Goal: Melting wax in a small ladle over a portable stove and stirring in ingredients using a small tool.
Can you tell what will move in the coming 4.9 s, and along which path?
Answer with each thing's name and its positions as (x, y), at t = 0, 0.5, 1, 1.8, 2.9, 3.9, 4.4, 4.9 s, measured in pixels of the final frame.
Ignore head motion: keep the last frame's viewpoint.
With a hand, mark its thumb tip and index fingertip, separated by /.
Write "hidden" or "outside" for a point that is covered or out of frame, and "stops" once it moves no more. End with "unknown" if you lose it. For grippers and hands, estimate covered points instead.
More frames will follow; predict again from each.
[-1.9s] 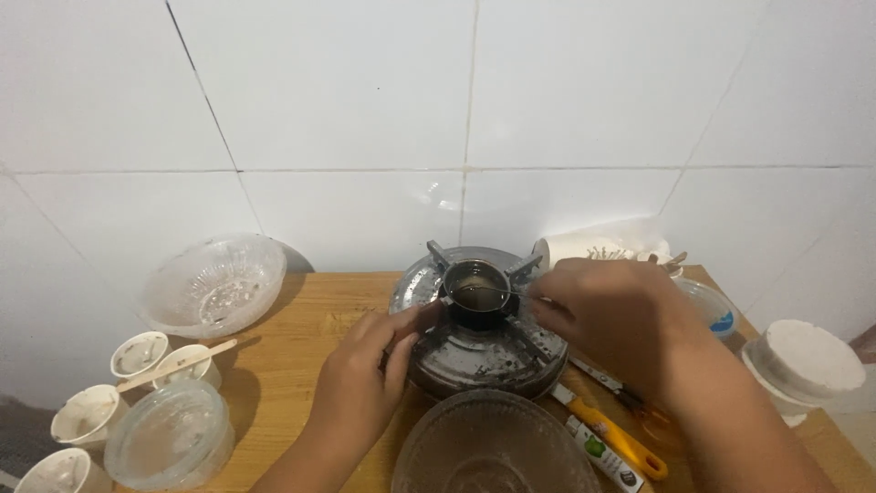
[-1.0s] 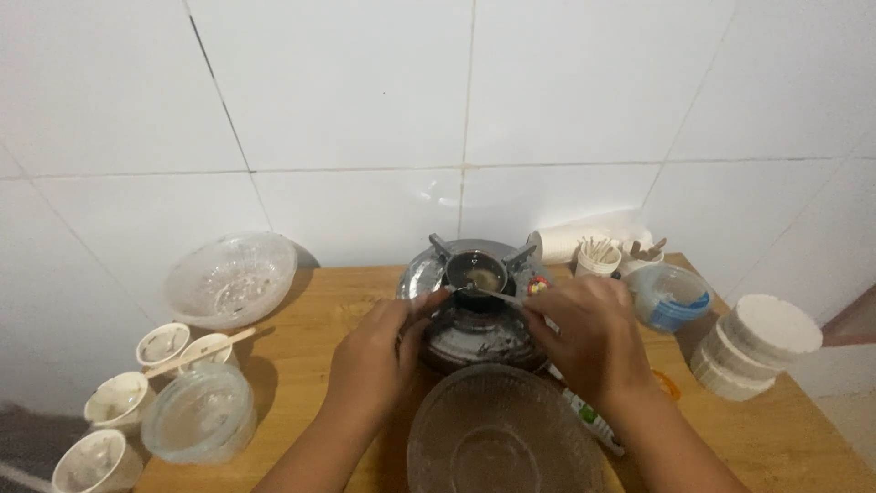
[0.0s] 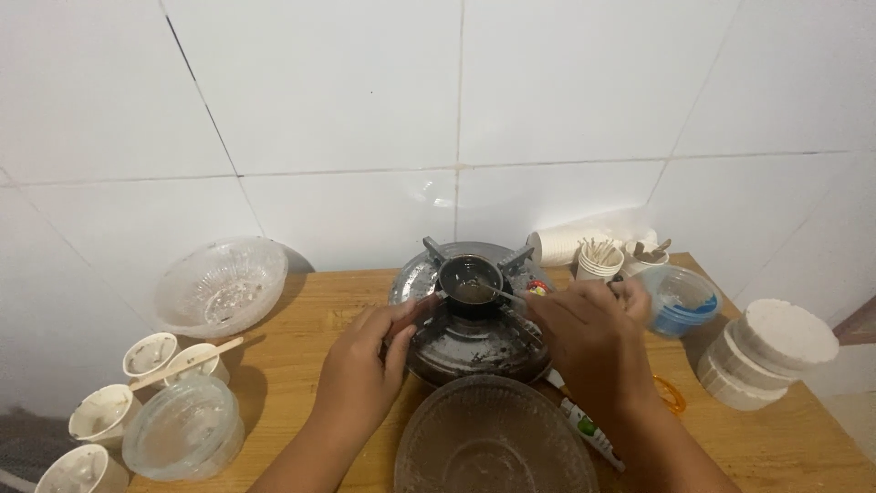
right hand: (533, 308)/(528, 304) (527, 312)/(536, 331) (534, 303)/(552, 343) (536, 303)/(536, 325) (533, 311)/(539, 325) (545, 311)/(545, 333) (530, 313)/(523, 312) (524, 315)/(521, 314)

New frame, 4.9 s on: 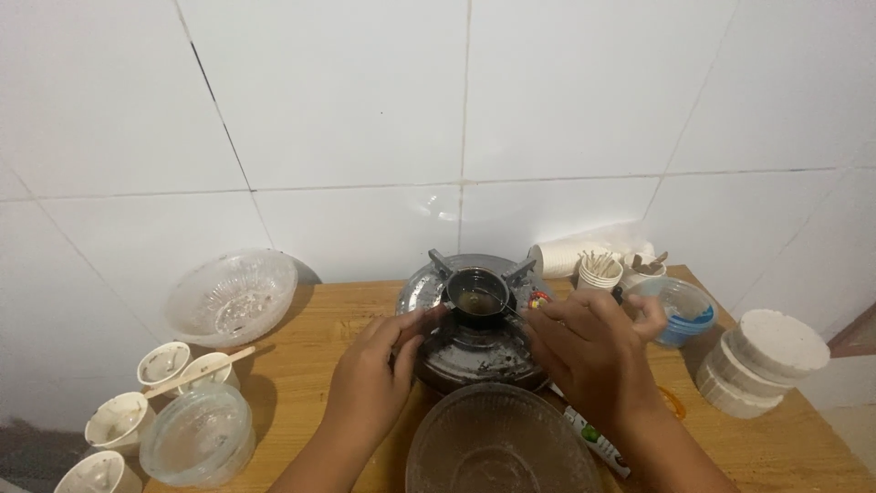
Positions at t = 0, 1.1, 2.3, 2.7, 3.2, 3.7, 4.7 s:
left hand: (412, 343)/(420, 315) (420, 339)/(415, 331) (413, 327)/(410, 331) (415, 330)/(413, 333) (418, 336)/(418, 337) (420, 343)/(436, 315) (414, 341)/(419, 320)
right hand: (531, 325)/(528, 324) (538, 321)/(533, 340) (545, 318)/(534, 314) (540, 323)/(541, 317) (540, 327)/(543, 333) (536, 323)/(537, 331) (551, 316)/(562, 351)

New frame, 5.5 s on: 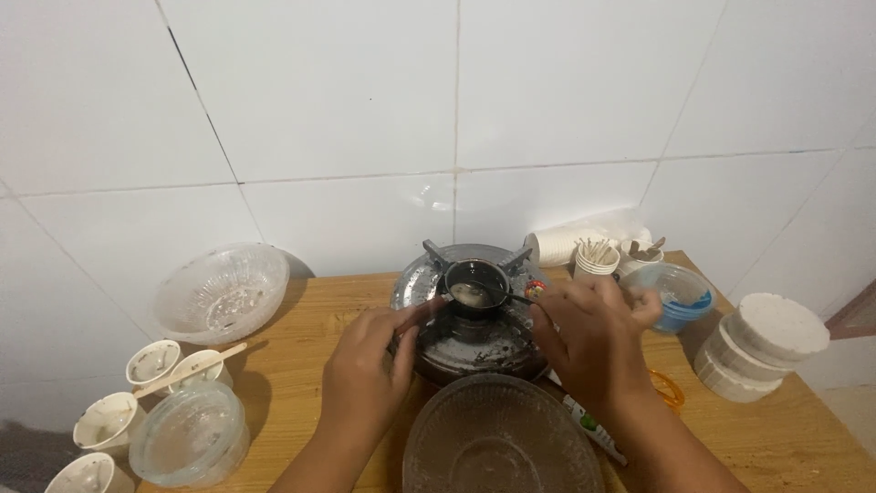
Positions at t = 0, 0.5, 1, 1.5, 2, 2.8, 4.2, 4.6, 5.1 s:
right hand: (537, 308)/(549, 333) (550, 308)/(556, 335) (544, 311)/(547, 315) (545, 312)/(550, 334) (546, 303)/(550, 321) (553, 304)/(549, 320) (547, 308)/(552, 328) (552, 307)/(552, 329) (554, 301)/(556, 323)

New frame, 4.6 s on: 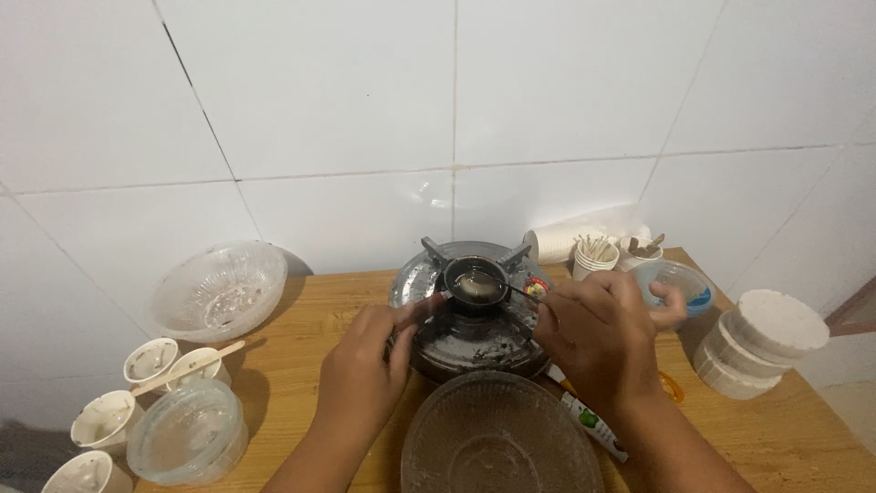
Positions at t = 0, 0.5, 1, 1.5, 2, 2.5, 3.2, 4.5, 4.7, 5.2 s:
thin metal stirring tool: (521, 292) (524, 288) (520, 298) (523, 295) (510, 310) (522, 295) (521, 297) (526, 283) (522, 291) (514, 297)
right hand: (552, 305)/(553, 328) (554, 299)/(556, 322) (548, 311)/(550, 337) (547, 308)/(555, 339) (532, 310)/(534, 342) (553, 299)/(550, 327) (546, 307)/(545, 324) (550, 299)/(549, 303) (545, 304)/(543, 307) (542, 303)/(538, 314)

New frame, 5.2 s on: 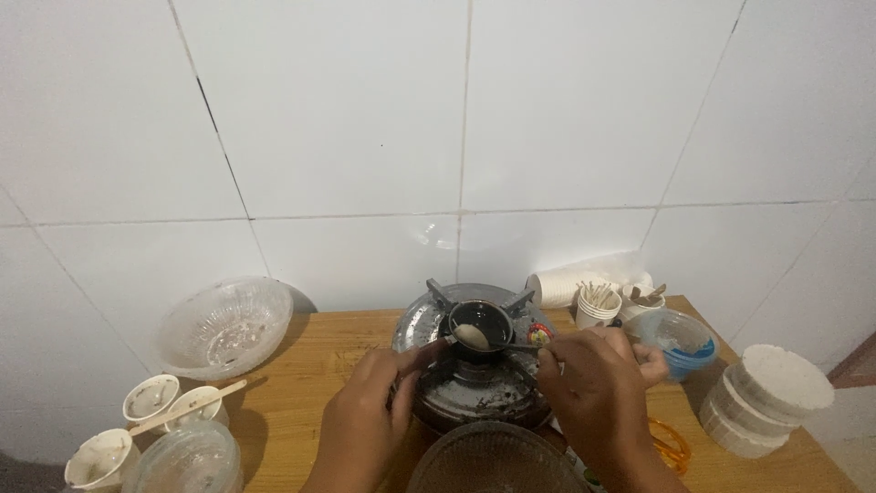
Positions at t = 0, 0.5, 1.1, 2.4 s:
right hand: (546, 353)/(542, 365) (552, 344)/(546, 355) (545, 352)/(552, 382) (540, 349)/(524, 352)

